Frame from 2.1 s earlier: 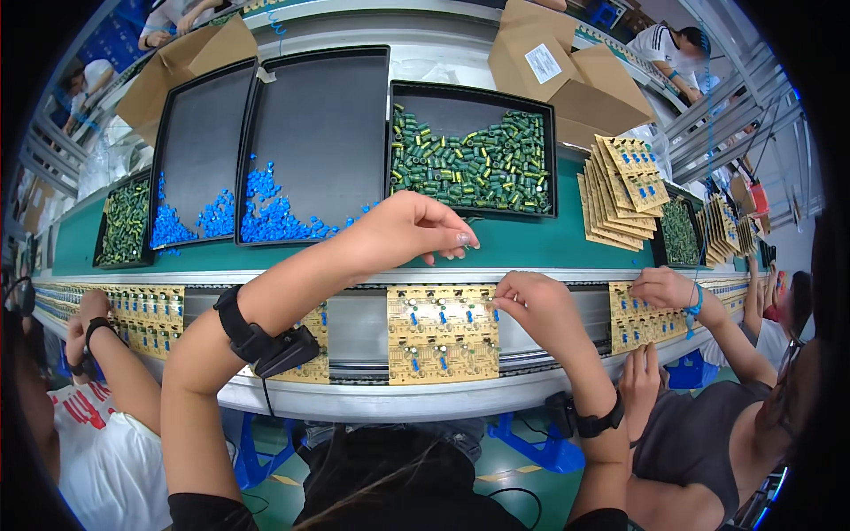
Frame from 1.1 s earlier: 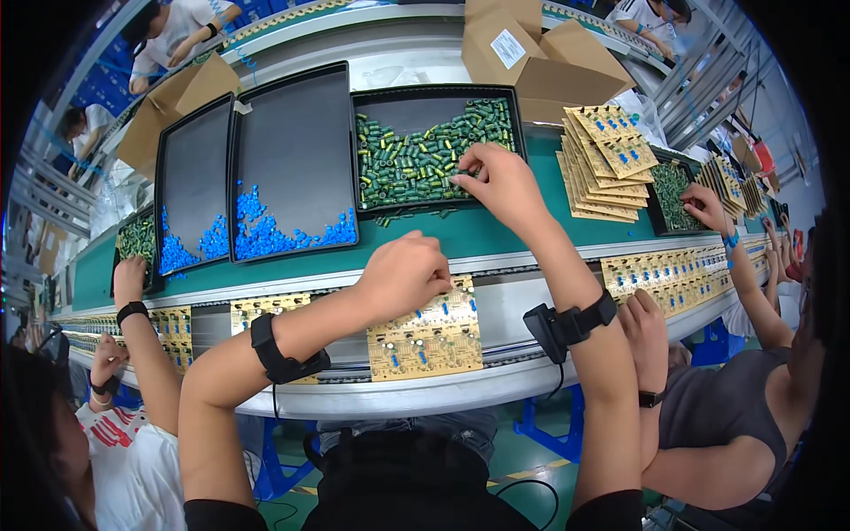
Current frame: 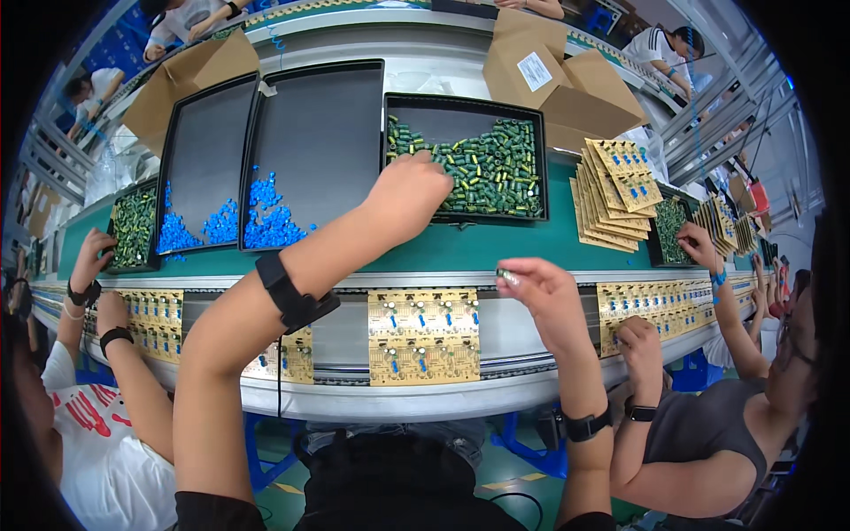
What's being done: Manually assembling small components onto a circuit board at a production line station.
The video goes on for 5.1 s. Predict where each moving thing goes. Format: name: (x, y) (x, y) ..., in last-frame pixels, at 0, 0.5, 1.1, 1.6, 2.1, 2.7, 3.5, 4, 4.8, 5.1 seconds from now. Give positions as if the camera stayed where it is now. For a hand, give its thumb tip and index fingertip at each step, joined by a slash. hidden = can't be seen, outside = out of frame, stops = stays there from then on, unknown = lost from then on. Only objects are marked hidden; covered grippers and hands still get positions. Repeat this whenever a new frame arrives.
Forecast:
green cylindrical capacitor: (503, 273) (495, 332) (483, 346) (470, 344) (467, 348) (458, 346) (452, 344) (453, 350) (450, 346) (446, 348)
green cylindrical capacitor: hidden hidden (459, 202) (456, 240) hidden hidden hidden hidden hidden hidden
left hand: (429, 202)/(433, 193) (432, 200)/(434, 195) (448, 205)/(449, 199) (446, 250)/(444, 241) (412, 411)/(419, 400) (407, 410)/(410, 401) stops
right hand: (510, 279)/(503, 264) (501, 336)/(497, 327) (484, 346)/(487, 341) (475, 349)/(481, 339) (477, 358)/(469, 343) (480, 359)/(465, 344) (474, 364)/(466, 347) (466, 360)/(466, 350) (466, 348)/(461, 336) (461, 355)/(456, 343)

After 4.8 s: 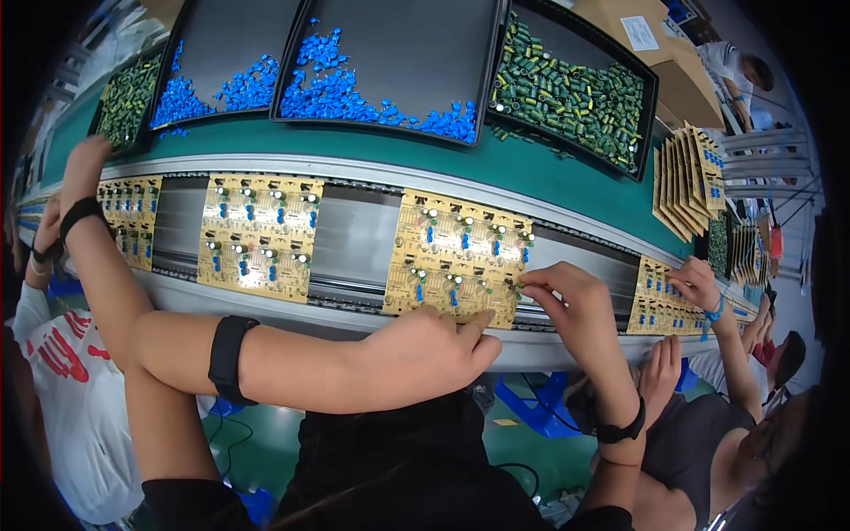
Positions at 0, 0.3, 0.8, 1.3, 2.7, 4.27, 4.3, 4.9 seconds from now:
green cylindrical capacitor: (515, 288) (514, 289) (516, 288) (506, 286) (484, 280) hidden hidden hidden
left hand: (450, 356)/(459, 342) (448, 355)/(456, 345) (452, 357)/(456, 346) (446, 348)/(455, 336) (448, 272)/(452, 263) (425, 109)/(430, 106) (426, 108)/(430, 105) (436, 132)/(442, 128)
right hand: (531, 293)/(529, 279) (526, 300)/(527, 286) (529, 296)/(530, 285) (525, 301)/(522, 286) (423, 109)/(419, 108) (461, 311)/(471, 311) stops

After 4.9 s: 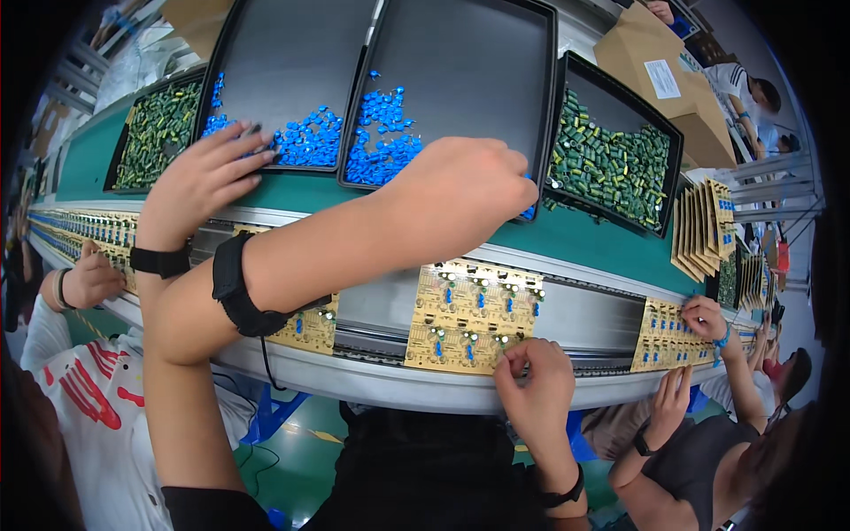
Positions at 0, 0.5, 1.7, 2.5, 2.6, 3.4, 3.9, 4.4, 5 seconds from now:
green cylindrical capacitor: hidden hidden (586, 162) (586, 184) (599, 211) (624, 292) (620, 293) (620, 298) (626, 317)
left hand: (500, 206)/(505, 202) (494, 245)/(513, 239) (436, 359)/(470, 356) (439, 357)/(474, 352) (443, 357)/(488, 352) (556, 164)/(563, 164) (590, 221)/(591, 217) (572, 229)/(579, 226) (577, 245)/(594, 241)
right hand: (509, 361)/(516, 365) (498, 354)/(506, 358) (589, 176)/(594, 171) (591, 198)/(592, 191) (602, 227)/(604, 215) (633, 293)/(628, 275) (623, 299)/(620, 283) (623, 304)/(618, 290) (627, 324)/(627, 309)

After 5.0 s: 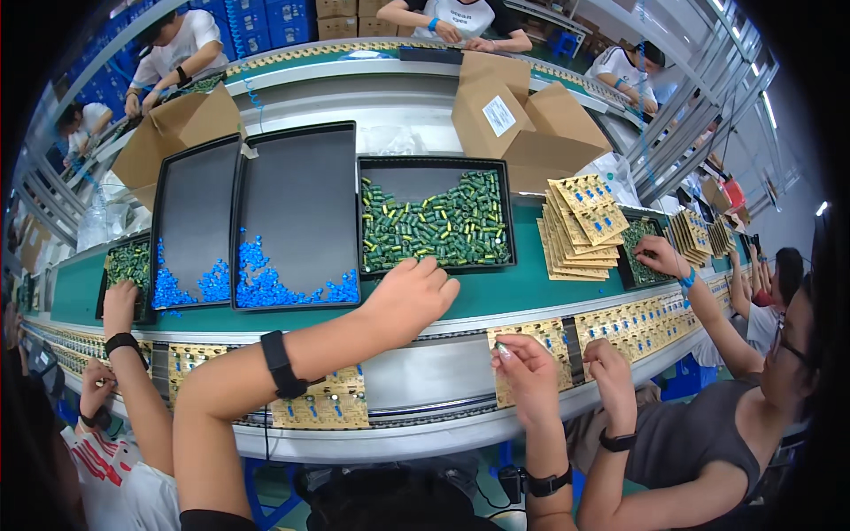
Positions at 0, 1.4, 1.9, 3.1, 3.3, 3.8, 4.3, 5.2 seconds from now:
green cylindrical capacitor: hidden (424, 321) (428, 320) (481, 295) (501, 330) (498, 338) (490, 338) (483, 338)
green cylindrical capacitor: hidden hidden hidden hidden hidden hidden (416, 250) (410, 270)
left hand: (422, 305)/(434, 296) (415, 330)/(424, 322) (416, 323)/(428, 320) (412, 298)/(413, 294) (407, 248)/(405, 238) (409, 243)/(407, 236) (411, 253)/(411, 247) (409, 277)/(403, 267)
right hand: (501, 353)/(497, 340) (507, 343)/(513, 337) (466, 318)/(471, 306) (482, 300)/(482, 291) (499, 331)/(496, 323) (502, 340)/(502, 338) (498, 341)/(501, 337) (490, 340)/(501, 342)

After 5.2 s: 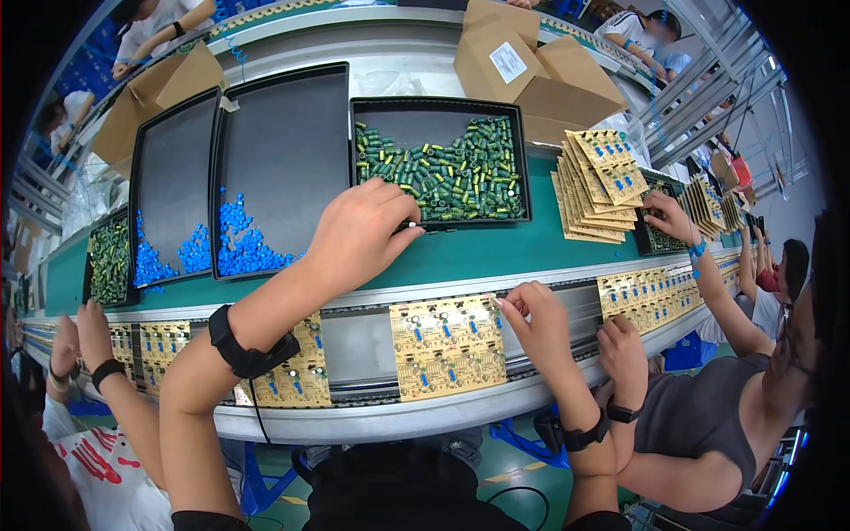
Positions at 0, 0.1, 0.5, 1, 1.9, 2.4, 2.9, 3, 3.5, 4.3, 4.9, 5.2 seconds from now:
green cylindrical capacitor: (495, 303) (494, 303) (488, 308) (490, 306) (475, 311) (455, 312) stops
green cylindrical capacitor: (414, 226) (415, 226) (421, 242) (437, 268) (444, 291) (459, 297) hidden hidden hidden (420, 318) stops
green cylindrical capacitor: hidden hidden hidden hidden hidden hidden (445, 191) (449, 193) (459, 182) (491, 346) (472, 357) (473, 359)
left hand: (414, 233)/(407, 222) (412, 234)/(406, 223) (421, 249)/(416, 240) (434, 274)/(434, 263) (439, 294)/(443, 288) (440, 299)/(450, 292) (436, 306)/(443, 303) (436, 307)/(443, 304) (433, 312)/(438, 310) (410, 207)/(415, 205) (411, 201)/(415, 200) (419, 223)/(419, 219)
right hand: (501, 304)/(513, 307) (499, 305)/(512, 308) (493, 308)/(509, 308) (498, 308)/(507, 305) (480, 312)/(497, 309) (455, 190)/(469, 177) (437, 195)/(446, 185) (438, 195)/(447, 187) (446, 186)/(457, 178) (496, 346)/(490, 334) (486, 360)/(485, 350) (486, 359)/(483, 351)

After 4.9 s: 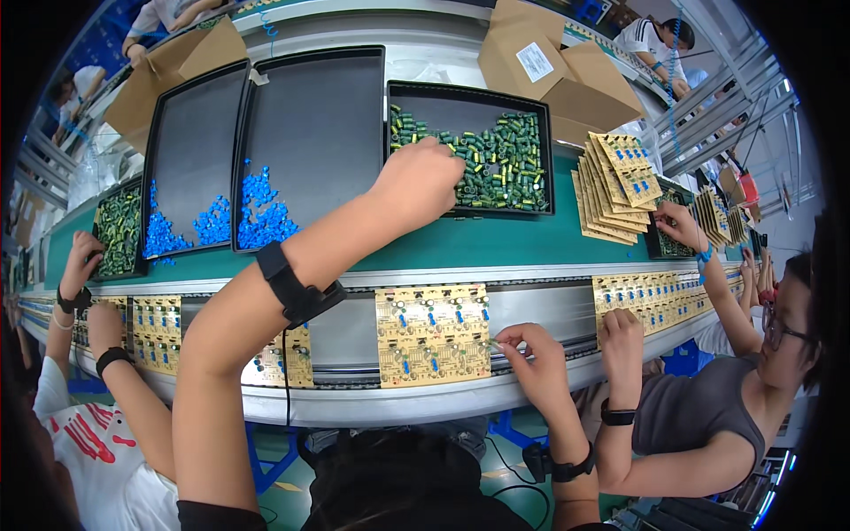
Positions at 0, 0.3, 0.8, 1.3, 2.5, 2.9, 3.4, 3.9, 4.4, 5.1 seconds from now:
green cylindrical capacitor: (494, 342) (495, 345) (480, 338) (472, 347) (472, 347) (472, 347) (472, 347) hidden hidden hidden
green cylindrical capacitor: hidden (459, 204) (445, 259) (439, 265) (414, 344) (413, 344) hidden hidden hidden hidden
green cylindrical capacitor: hidden hidden hidden hidden (483, 165) (479, 169) (465, 190) (456, 260) (443, 343) hidden
left hand: (441, 186)/(444, 186) (450, 208)/(450, 204) (437, 263)/(443, 256) (429, 267)/(441, 263) (402, 344)/(412, 345) (399, 345)/(409, 345) (389, 362)/(398, 356) (388, 363)/(390, 360) (420, 185)/(426, 180) (422, 199)/(420, 196)
right hand: (503, 348)/(503, 339) (503, 348)/(501, 339) (491, 346)/(490, 342) (490, 333)/(494, 314) (483, 177)/(486, 168) (480, 176)/(481, 168) (469, 198)/(471, 187) (468, 262)/(463, 248) (448, 350)/(444, 339) (437, 355)/(428, 347)

